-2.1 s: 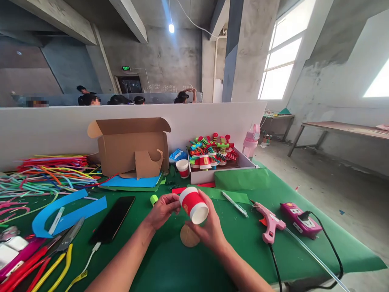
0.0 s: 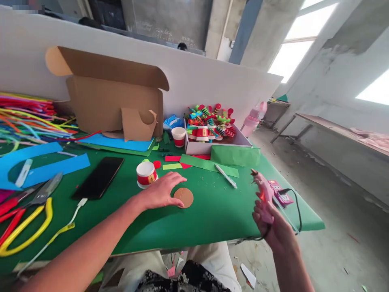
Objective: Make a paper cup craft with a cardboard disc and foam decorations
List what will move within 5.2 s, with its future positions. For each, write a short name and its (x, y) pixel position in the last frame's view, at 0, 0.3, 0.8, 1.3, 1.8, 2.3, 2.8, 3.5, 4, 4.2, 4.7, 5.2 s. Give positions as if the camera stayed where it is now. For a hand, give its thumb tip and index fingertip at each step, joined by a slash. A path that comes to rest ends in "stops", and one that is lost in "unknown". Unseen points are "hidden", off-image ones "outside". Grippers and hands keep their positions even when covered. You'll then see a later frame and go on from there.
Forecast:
pink hot glue gun: (264, 193) (240, 185) (213, 186) (208, 186) (208, 186) (209, 187) (209, 187) (210, 186) (200, 184) (203, 182) (199, 184) (203, 182)
left hand: (184, 204)/(186, 182) (179, 198)/(180, 188) (162, 197)/(173, 204) (163, 195)/(176, 203) (163, 195)/(175, 202) (163, 195)/(176, 202) (164, 195)/(175, 202) (164, 195)/(176, 202) (157, 199)/(164, 208) (157, 199)/(165, 208) (157, 199)/(166, 207) (156, 197)/(165, 205)
right hand: (264, 199)/(257, 196) (237, 192)/(228, 192) (206, 191)/(204, 193) (203, 193)/(201, 190) (203, 192)/(201, 190) (204, 192)/(202, 189) (204, 193)/(199, 189) (205, 192)/(203, 190) (196, 189)/(192, 189) (196, 189)/(194, 189) (193, 191)/(191, 188) (196, 189)/(193, 187)

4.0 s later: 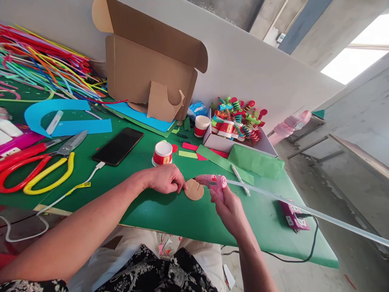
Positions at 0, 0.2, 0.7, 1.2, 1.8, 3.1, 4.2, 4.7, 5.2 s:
pink hot glue gun: (213, 182) (217, 182) (212, 183) (217, 182) (210, 195) (209, 195) (212, 196) (223, 205) (221, 202)
left hand: (170, 185)/(176, 197) (170, 186)/(176, 197) (170, 185)/(177, 196) (170, 183)/(177, 194) (167, 177)/(172, 188) (169, 182)/(177, 193) stops
right hand: (213, 189)/(207, 186) (214, 189)/(209, 187) (210, 189)/(206, 185) (214, 188)/(209, 185) (211, 203)/(205, 201) (209, 203)/(202, 200) (211, 204)/(205, 200) (222, 212)/(218, 216) (222, 211)/(217, 210)

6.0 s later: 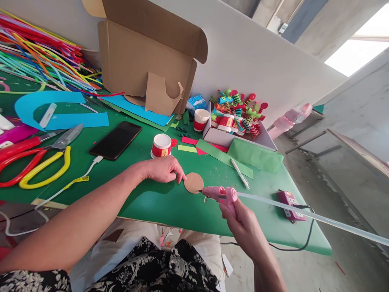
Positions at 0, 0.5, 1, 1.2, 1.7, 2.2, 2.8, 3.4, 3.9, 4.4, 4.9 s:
red and white paper cup: (162, 146) (162, 146) (162, 146) (162, 146) (162, 146) (162, 146) (188, 162) (197, 180) stops
pink hot glue gun: (222, 195) (223, 195) (224, 194) (233, 193) (257, 200) (255, 204) stops
left hand: (169, 176)/(177, 187) (169, 176)/(177, 186) (170, 176)/(178, 187) (170, 176)/(178, 187) (173, 178)/(179, 188) (161, 145)/(160, 120) (194, 170)/(190, 150) (202, 187)/(201, 166) stops
right hand: (223, 202)/(218, 204) (223, 203)/(220, 207) (225, 202)/(223, 211) (235, 199)/(228, 209) (255, 203)/(259, 218) (238, 184)/(230, 192) (217, 184)/(213, 189) stops

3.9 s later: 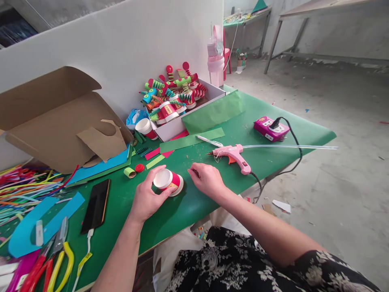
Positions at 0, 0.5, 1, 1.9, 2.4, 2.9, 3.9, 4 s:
red and white paper cup: (168, 182) (168, 181) (169, 182) (168, 181) (169, 181) (171, 181) (140, 164) (142, 160)
left hand: (174, 185)/(165, 168) (174, 184)/(166, 168) (174, 184)/(167, 168) (173, 187)/(166, 162) (146, 162)/(160, 163) (175, 194)/(175, 167) (148, 167)/(139, 154) (148, 167)/(136, 152)
right hand: (190, 170)/(191, 177) (190, 170)/(191, 176) (190, 170)/(191, 176) (168, 172)/(164, 161) (168, 172)/(164, 160) (171, 172)/(167, 153) (173, 139)/(166, 146) (171, 141)/(163, 148)

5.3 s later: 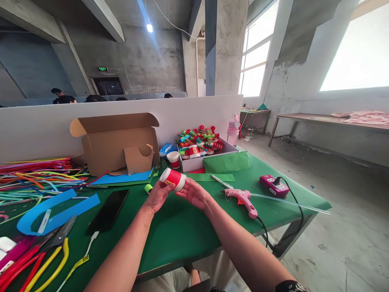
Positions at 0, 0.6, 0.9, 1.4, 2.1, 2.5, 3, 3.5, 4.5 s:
red and white paper cup: (173, 179) (171, 179) (167, 178) (173, 179) (176, 179) (176, 180) (180, 178) stops
left hand: (176, 182)/(174, 176) (173, 181)/(172, 175) (169, 178)/(170, 172) (175, 182)/(175, 176) (177, 182)/(178, 176) (178, 184)/(178, 178) (175, 181)/(174, 169) (188, 186)/(178, 165) (185, 184)/(178, 164)
right hand: (184, 179)/(182, 177) (184, 177)/(182, 180) (190, 178)/(188, 183) (178, 190)/(183, 174) (182, 188)/(184, 175) (182, 189)/(185, 175) (188, 182)/(186, 175) (189, 179)/(183, 177) (187, 180)/(183, 177)

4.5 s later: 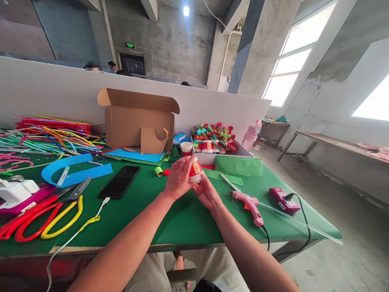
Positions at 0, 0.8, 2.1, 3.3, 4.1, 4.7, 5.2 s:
pink hot glue gun: (249, 204) (249, 204) (249, 204) (249, 204) (249, 204) (250, 205) (261, 196)
left hand: (197, 176)/(196, 155) (192, 178)/(197, 157) (189, 165)/(187, 160) (198, 177)/(193, 156) (194, 175)/(190, 154) (193, 177)/(192, 157) (198, 179)/(192, 156)
right hand: (200, 173)/(195, 169) (202, 171)/(197, 171) (192, 181)/(194, 167) (200, 173)/(196, 171) (210, 173)/(204, 171) (252, 213)/(257, 216) (260, 195)/(248, 196)

